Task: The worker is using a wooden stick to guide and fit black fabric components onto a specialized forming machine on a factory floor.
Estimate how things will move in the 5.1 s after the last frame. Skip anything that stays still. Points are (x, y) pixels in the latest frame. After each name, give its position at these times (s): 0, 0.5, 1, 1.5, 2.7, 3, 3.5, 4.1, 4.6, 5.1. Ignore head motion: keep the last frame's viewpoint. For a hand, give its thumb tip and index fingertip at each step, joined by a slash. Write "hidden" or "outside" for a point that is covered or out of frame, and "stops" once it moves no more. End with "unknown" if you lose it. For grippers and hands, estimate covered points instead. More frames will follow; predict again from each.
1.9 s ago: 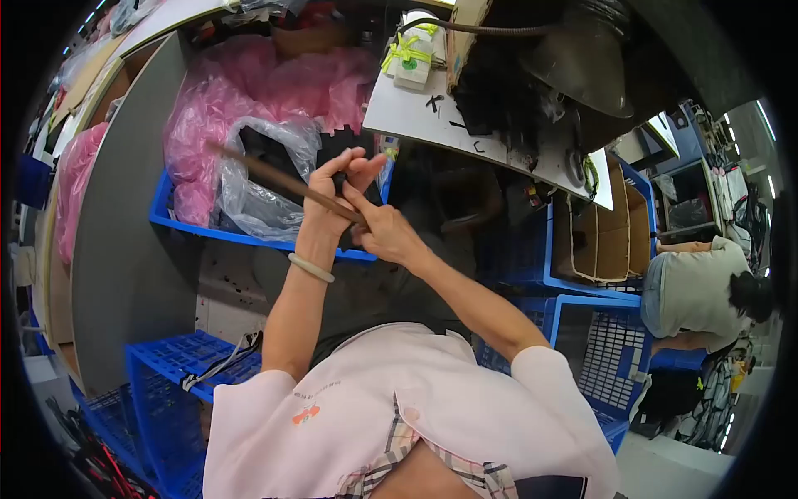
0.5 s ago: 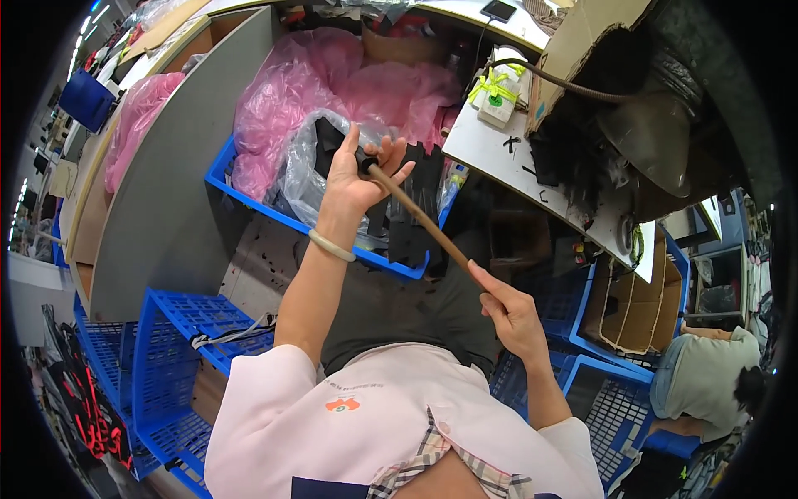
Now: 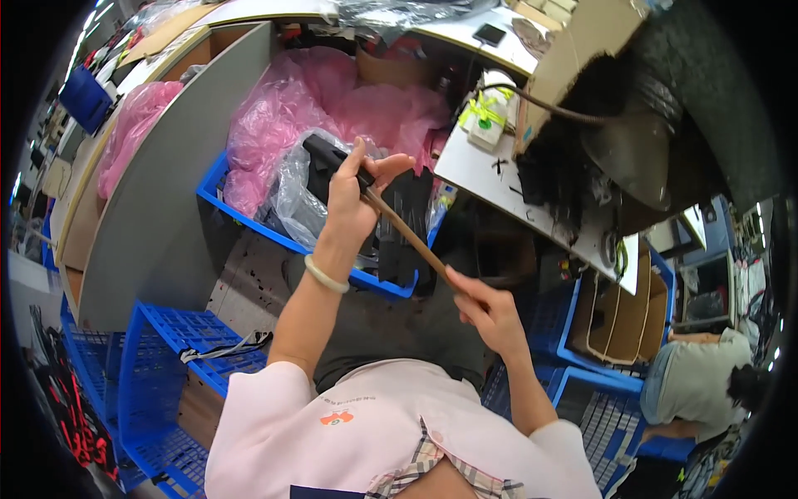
wooden stick: (409, 235) (418, 235) (429, 249) (469, 186) (392, 151) (450, 228) (491, 276) (540, 277) (392, 271) (376, 258)
black fabric strap: (342, 163) (382, 163) (407, 194) (415, 248) (365, 192) (431, 258) (464, 306) (483, 291) (470, 266) (455, 259)
left hand: (357, 141)/(368, 168) (363, 147)/(397, 191) (394, 176)/(408, 196) (418, 253)/(406, 262) (357, 182)/(362, 184) (442, 264)/(437, 266) (495, 320)/(495, 317) (492, 256)/(482, 270) (459, 223)/(457, 236) (465, 228)/(475, 232)
right hand: (460, 298)/(451, 269) (443, 300)/(439, 276) (450, 290)/(440, 277) (442, 231)/(435, 219) (383, 197)/(386, 197) (456, 289)/(467, 274) (502, 341)/(502, 337) (521, 304)/(522, 306) (489, 297)/(495, 285) (460, 293)/(463, 279)

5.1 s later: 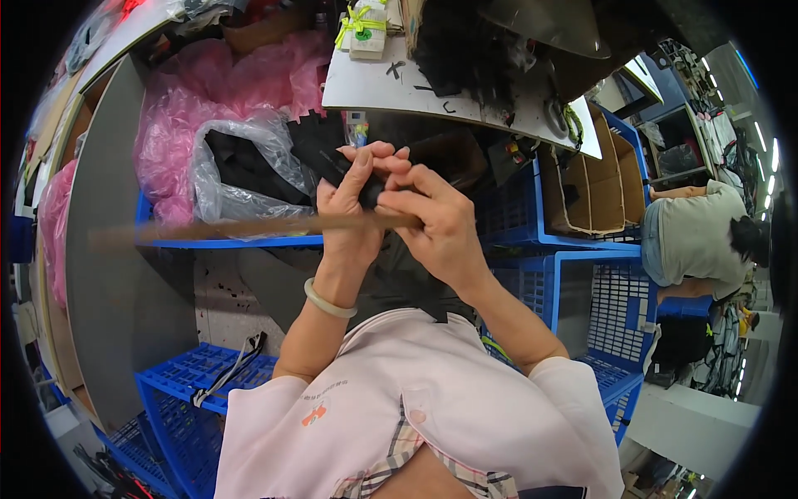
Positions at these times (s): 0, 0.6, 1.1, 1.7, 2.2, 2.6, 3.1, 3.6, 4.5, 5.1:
wooden stick: (281, 226) (276, 225) (300, 243) (479, 67) (356, 97) (375, 89) (381, 130) (325, 176) (365, 121) (407, 95)
black fabric strap: (368, 187) (331, 154) (332, 146) (407, 152) (390, 172) (372, 188) (328, 154) stops
left hand: (362, 150)/(378, 148) (364, 139)/(366, 137) (366, 134)/(383, 128) (416, 185)/(409, 189) (415, 202)/(436, 227) (386, 217)/(393, 226) (339, 179)/(335, 202) (283, 195)/(268, 194) (388, 106)/(402, 111) (427, 82)/(434, 82)
right hand: (389, 222)/(383, 206) (362, 219)/(354, 183) (376, 216)/(374, 188) (402, 124)/(429, 135) (387, 182)/(403, 180) (361, 168)/(391, 172) (391, 176)/(390, 181) (360, 202)/(361, 201) (435, 86)/(453, 63) (447, 40)/(453, 38)

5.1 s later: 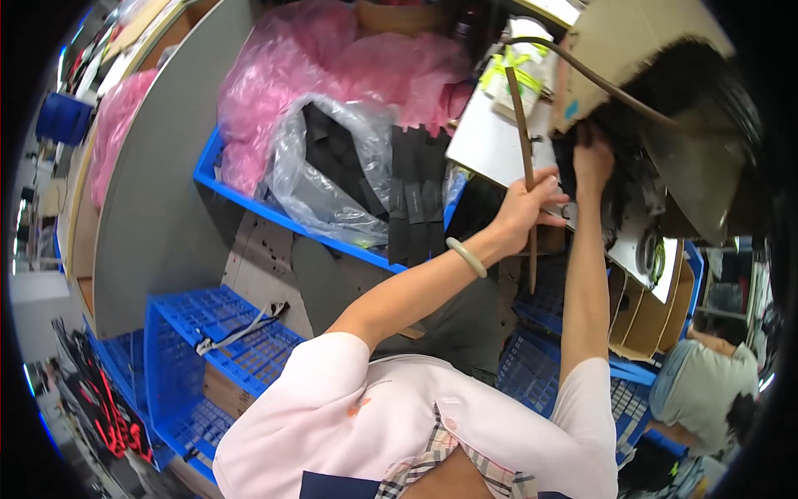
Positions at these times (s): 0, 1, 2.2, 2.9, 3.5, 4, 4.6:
wooden stick: (529, 177) (337, 174) (317, 168) (321, 168) stops
bundle of black fabric pieces: hidden (354, 153) (352, 153) (353, 148) (344, 138) (346, 124) (345, 98)
left hand: (555, 178)/(558, 174) (345, 162)/(350, 158) (326, 156)/(329, 159) (328, 157)/(332, 157) (326, 158)/(335, 158) stops
right hand: (584, 126)/(589, 124) (381, 143)/(385, 134) (349, 144)/(357, 133) (349, 131)/(355, 136) (358, 150)/(361, 144) (364, 130)/(368, 121) (365, 102)/(370, 89)

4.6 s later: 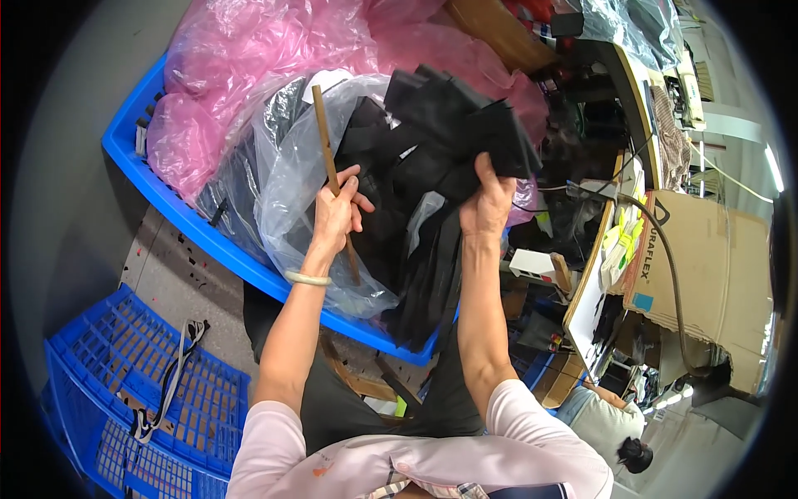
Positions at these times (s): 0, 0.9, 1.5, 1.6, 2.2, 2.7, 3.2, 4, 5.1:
wooden stick: (334, 185) (542, 376) (629, 323) (631, 332) (605, 282) (599, 289) (587, 297) (591, 298) (592, 350)
bundle of black fabric pieces: (459, 131) (573, 397) (615, 355) (612, 340) (621, 315) (625, 318) stops
left hand: (356, 177)/(361, 171) (560, 393)/(553, 349) (635, 336)/(623, 314) (640, 344)/(627, 317) (610, 297)/(610, 279) (604, 302)/(604, 283) (598, 303)/(597, 289) (603, 307)/(604, 289) (607, 333)/(602, 325)
right hand: (478, 154)/(491, 137) (560, 386)/(554, 368) (596, 348)/(589, 336) (599, 340)/(588, 330) (607, 315)/(597, 308) (606, 317)/(592, 315) (604, 304)/(614, 294) (611, 316)/(617, 309) (561, 382)/(557, 373)

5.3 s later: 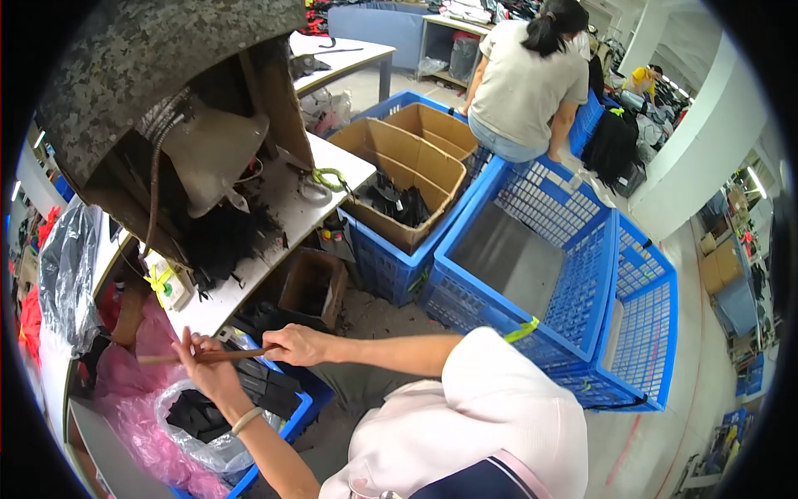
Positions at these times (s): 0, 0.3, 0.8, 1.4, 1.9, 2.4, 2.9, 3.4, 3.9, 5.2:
wooden stick: (222, 356) (247, 384) (286, 374) (270, 379) (246, 278) (271, 320) (279, 347) (297, 353) (283, 356) (317, 342)
black fabric strap: hidden hidden hidden hidden hidden (236, 290) (266, 352) (279, 380) (286, 385) (290, 342)
left hand: (175, 346)/(187, 329) (244, 372)/(260, 357) (251, 429)/(251, 428) (253, 395)/(256, 395) (223, 325)/(225, 322) (237, 295)/(238, 305) (257, 340)/(259, 351) (284, 381)/(285, 376) (282, 389)/(287, 379) (282, 356)/(282, 347)
right hand: (266, 358)/(269, 351) (272, 389)/(268, 385) (297, 387)/(302, 385) (277, 387)/(281, 383) (237, 284)/(227, 268) (264, 309)/(252, 303) (286, 353)/(274, 348) (301, 367)/(283, 373) (289, 371)/(275, 372) (291, 351)/(295, 350)

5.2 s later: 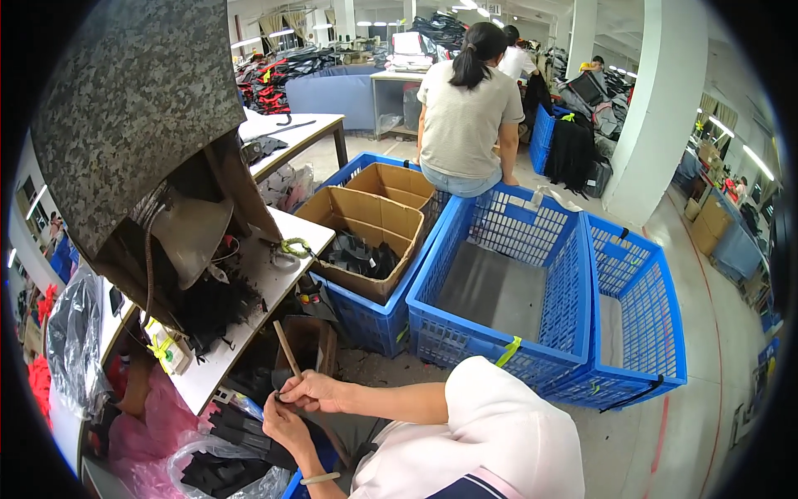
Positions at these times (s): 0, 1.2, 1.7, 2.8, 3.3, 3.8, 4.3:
wooden stick: (305, 387) (233, 390) (228, 385) (215, 396) (229, 385) (231, 358) (230, 393)
black fabric strap: (282, 389) (206, 406) (221, 418) (214, 428) (218, 413) (224, 383) (229, 404)
left hand: (276, 402)/(276, 395) (214, 420)/(212, 406) (211, 420)/(222, 429) (201, 431)/(214, 437) (210, 417)/(213, 412) (222, 388)/(225, 384) (225, 393)/(234, 386)
right hand: (283, 396)/(286, 395) (219, 406)/(213, 394) (222, 410)/(207, 398) (228, 431)/(205, 419) (218, 410)/(206, 403) (228, 381)/(225, 375) (239, 393)/(222, 375)

